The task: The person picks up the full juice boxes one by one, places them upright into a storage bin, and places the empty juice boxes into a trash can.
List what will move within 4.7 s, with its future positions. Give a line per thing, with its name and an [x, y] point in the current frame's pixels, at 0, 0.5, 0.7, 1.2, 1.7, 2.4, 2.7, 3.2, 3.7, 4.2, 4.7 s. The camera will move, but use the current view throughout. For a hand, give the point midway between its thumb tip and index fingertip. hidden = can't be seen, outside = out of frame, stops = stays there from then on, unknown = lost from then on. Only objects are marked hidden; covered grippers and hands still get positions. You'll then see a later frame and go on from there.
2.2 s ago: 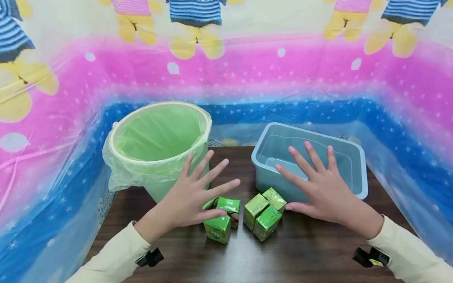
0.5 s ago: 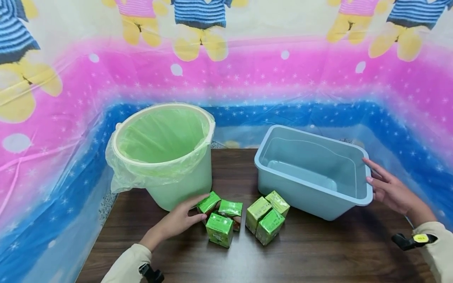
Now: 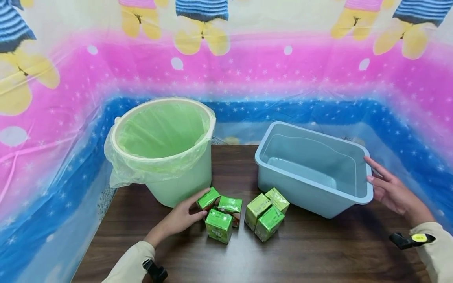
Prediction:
green and brown juice box: [209, 201] [209, 202] [210, 202] [212, 195] [229, 176] [261, 152] [276, 142] [301, 130] [334, 130] [333, 155] [340, 173]
left hand: [206, 197] [205, 196] [205, 195] [207, 189] [222, 171] [251, 145] [265, 133] [290, 122] [322, 121] [325, 143] [328, 166]

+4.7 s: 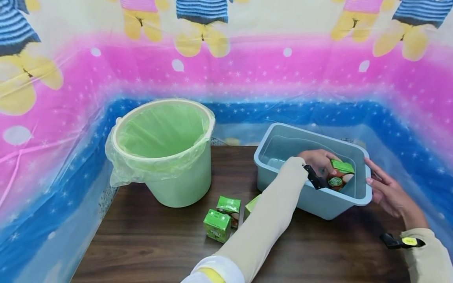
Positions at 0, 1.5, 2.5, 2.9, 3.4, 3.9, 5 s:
green and brown juice box: [340, 175] [329, 180] stops
left hand: [328, 167] [320, 152] [288, 164] [255, 182] [228, 190] [211, 200] [213, 215]

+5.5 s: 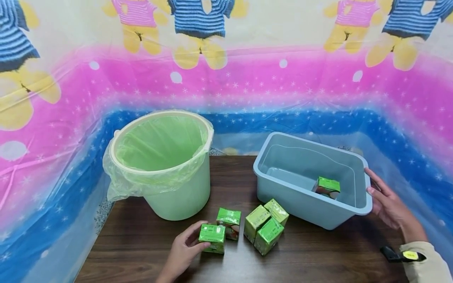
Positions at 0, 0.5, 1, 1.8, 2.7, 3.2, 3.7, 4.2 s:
green juice box: [212, 239] [210, 230] [220, 218] [257, 191] [295, 155] [305, 144] [306, 146] [306, 156]
left hand: [206, 226] [200, 218] [209, 207] [241, 178] [281, 141] [292, 131] [295, 134] [296, 144]

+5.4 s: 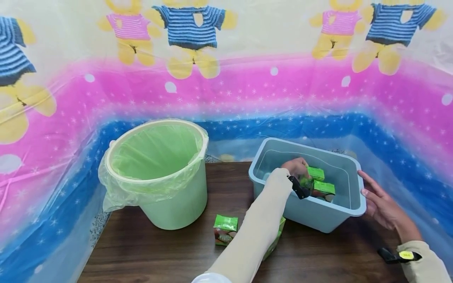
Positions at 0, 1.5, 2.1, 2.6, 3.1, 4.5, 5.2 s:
left hand: [300, 173] [280, 147] [267, 149] [244, 172] [226, 195] [224, 220] [223, 221]

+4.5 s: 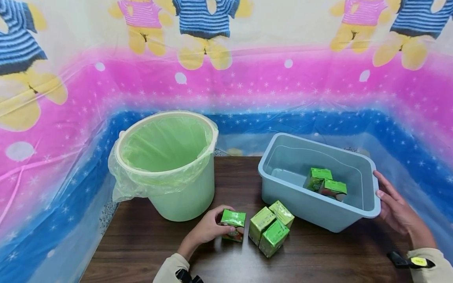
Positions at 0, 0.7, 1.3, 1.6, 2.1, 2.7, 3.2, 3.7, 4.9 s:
green and brown juice box: [233, 226] [233, 226] [230, 223] [230, 213] [233, 193] [255, 165] [275, 144] [288, 139] [299, 150]
left hand: [232, 215] [231, 217] [229, 213] [228, 203] [229, 183] [250, 154] [269, 133] [283, 128] [291, 142]

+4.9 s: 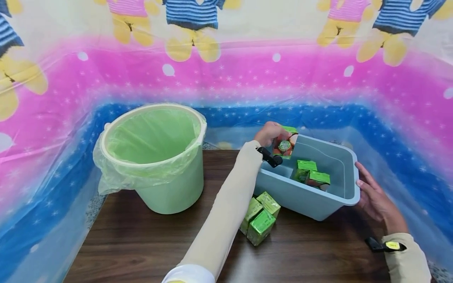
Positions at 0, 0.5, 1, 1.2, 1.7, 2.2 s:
green and brown juice box: [286, 143] [284, 158] [287, 169] [288, 169] [284, 171] [284, 171]
left hand: [279, 135] [278, 152] [280, 164] [280, 165] [281, 164] [286, 150]

